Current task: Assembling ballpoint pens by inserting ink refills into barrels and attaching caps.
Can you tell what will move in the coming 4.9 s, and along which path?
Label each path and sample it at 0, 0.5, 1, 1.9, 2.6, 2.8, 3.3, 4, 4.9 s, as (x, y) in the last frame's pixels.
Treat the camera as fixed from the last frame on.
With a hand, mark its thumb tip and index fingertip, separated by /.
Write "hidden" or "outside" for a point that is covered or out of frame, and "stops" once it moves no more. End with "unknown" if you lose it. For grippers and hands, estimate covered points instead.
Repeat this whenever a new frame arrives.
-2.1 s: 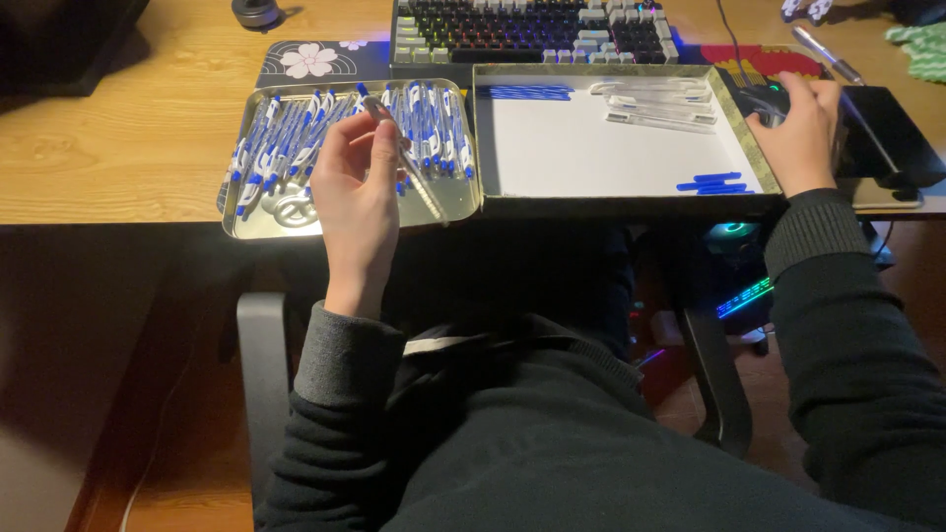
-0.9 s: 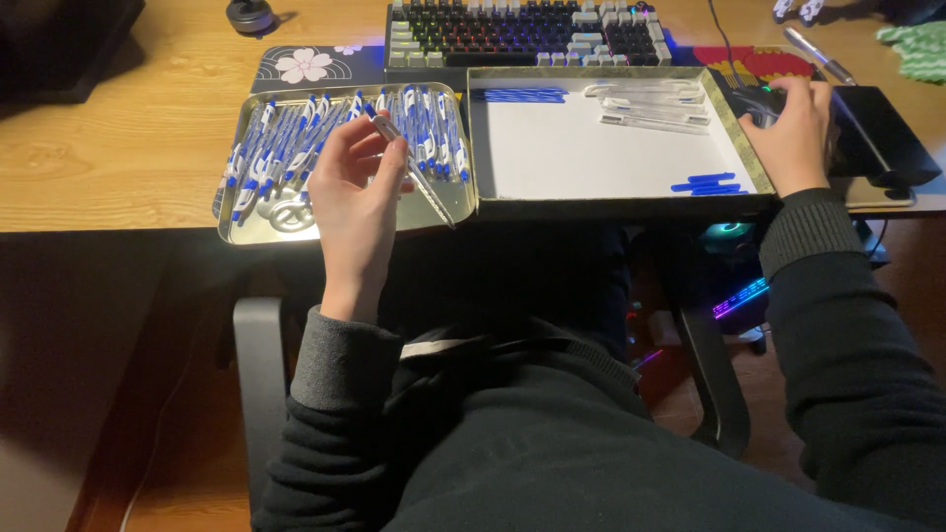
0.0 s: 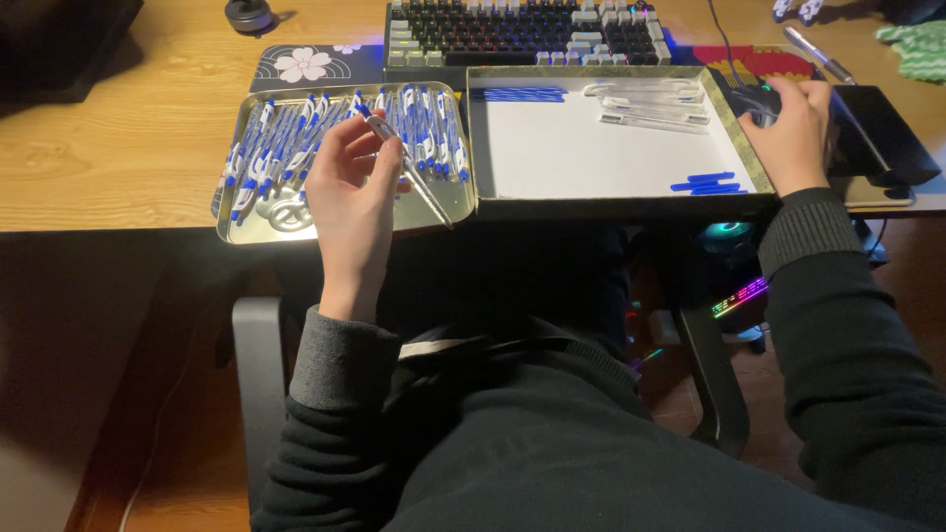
right hand: (747, 120)/(769, 83) (748, 119)/(767, 82) (750, 118)/(769, 81) (748, 120)/(767, 82) (746, 120)/(772, 88) (749, 119)/(767, 82) (746, 120)/(768, 84) (748, 120)/(769, 83) (735, 118)/(744, 90)

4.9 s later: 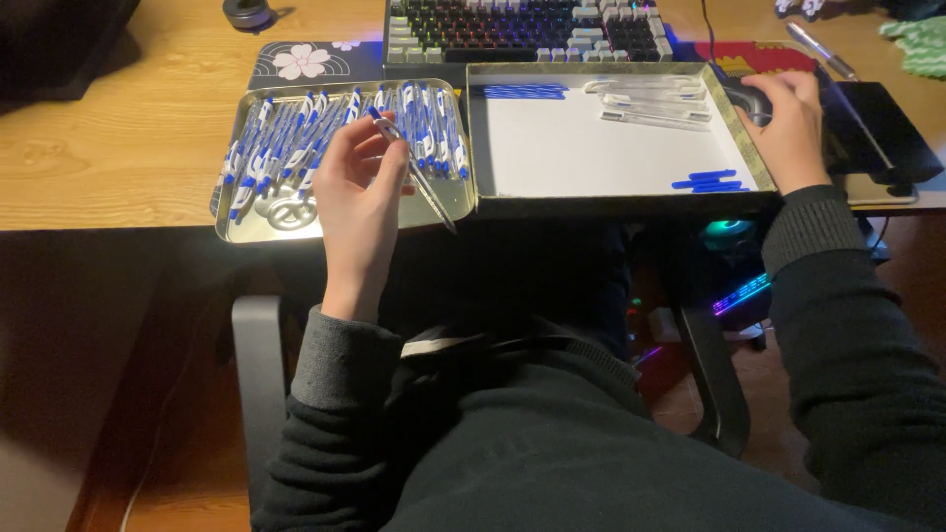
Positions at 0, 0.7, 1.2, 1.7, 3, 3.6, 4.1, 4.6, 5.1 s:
clear pen barrel with white clip: (417, 174) (420, 176) (522, 213) (500, 197) (505, 200) (514, 211) (540, 189) (530, 187) (526, 179)
blue pen plunger: (374, 112) (374, 115) (490, 146) (445, 140) (473, 132) (531, 151) (570, 144) (624, 129) (710, 150)
thin blue rod: hidden hidden (588, 180) (578, 190) (577, 157) (588, 149) (665, 124) (712, 91) (724, 123)
left hand: (402, 141)/(397, 119) (406, 141)/(402, 121) (515, 172)/(504, 143) (490, 162)/(477, 132) (507, 173)/(502, 147) (534, 195)/(521, 174) (540, 200)/(545, 193) (529, 204)/(532, 202) (525, 198)/(529, 193)
right hand: (737, 115)/(746, 86) (908, 96)/(871, 88) (550, 141)/(527, 179) (510, 175)/(504, 164) (537, 146)/(515, 154) (536, 153)/(519, 151) (579, 120)/(561, 118) (628, 99)/(623, 98) (708, 136)/(699, 142)

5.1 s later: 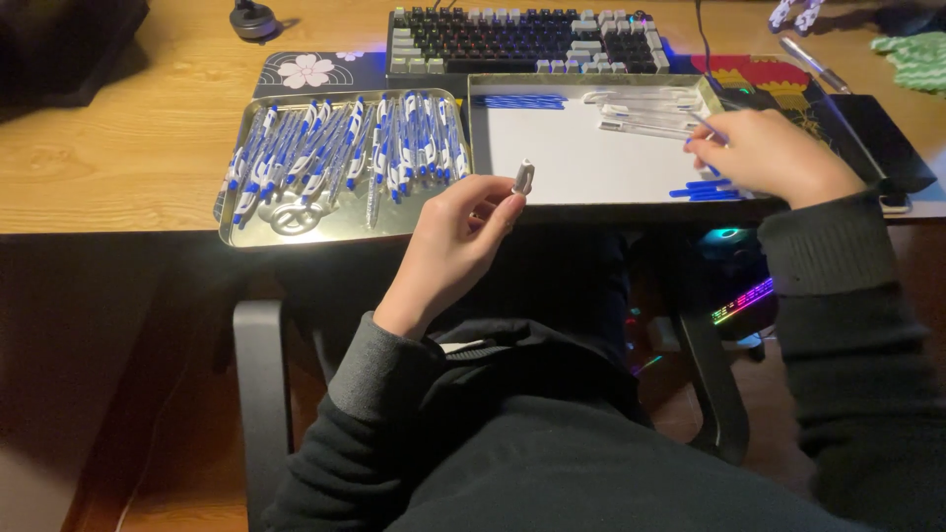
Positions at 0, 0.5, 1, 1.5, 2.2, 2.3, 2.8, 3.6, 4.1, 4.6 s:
clear pen barrel with white clip: (522, 183) (518, 178) (514, 178) (512, 203) (589, 126) (584, 116) (654, 37) (706, 44) (669, 89) (659, 95)
blue pen plunger: (701, 157) (694, 168) (706, 186) stops
blue ink refill: hidden hidden hidden hidden (565, 149) (562, 152) (563, 153) (558, 131) (548, 122) (533, 116)
thin blue rod: (715, 132) (709, 149) (712, 153) (602, 205) (672, 107) (650, 107) (772, 2) (772, 20) (699, 63) (687, 73)
left hand: (521, 202)/(524, 197) (518, 197)/(522, 193) (512, 195)/(519, 192) (503, 180)/(483, 130) (519, 191)/(532, 200) (529, 197)/(541, 207) (528, 203)/(535, 211) (522, 193)/(528, 201) (515, 188)/(519, 199) (504, 183)/(509, 194)
right hand: (700, 144)/(691, 150) (691, 171)/(694, 171) (685, 172)/(704, 172) (569, 218)/(548, 205) (589, 124)/(582, 118) (576, 121)/(567, 125) (690, 8)/(674, 6) (704, 50)/(698, 37) (673, 90)/(672, 91) (669, 94)/(667, 96)

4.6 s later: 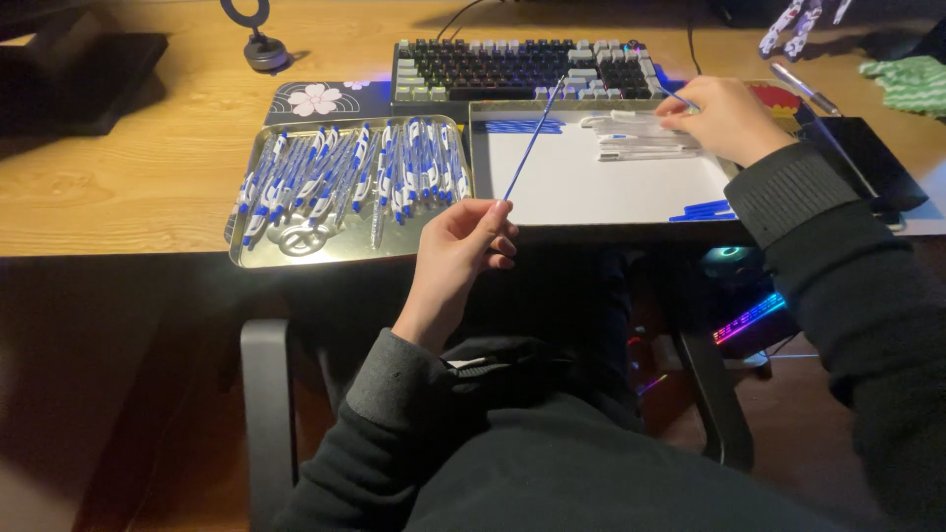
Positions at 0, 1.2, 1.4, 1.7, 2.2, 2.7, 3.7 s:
blue ink refill: (532, 142) (533, 154) (529, 150) (532, 152) (519, 140) (510, 137) (517, 135)
thin blue rod: (681, 99) (617, 88) (624, 80) (625, 69) (538, 167) (566, 118) hidden
left hand: (505, 206)/(510, 216) (507, 210)/(515, 217) (506, 211)/(513, 218) (509, 213)/(513, 221) (494, 204)/(501, 205) (489, 201)/(495, 204) (488, 205)/(508, 210)
right hand: (665, 119)/(663, 120) (565, 102)/(551, 112) (563, 97)/(562, 110) (565, 83)/(560, 90) (514, 210)/(512, 198) (525, 140)/(504, 133) (512, 145)/(515, 151)

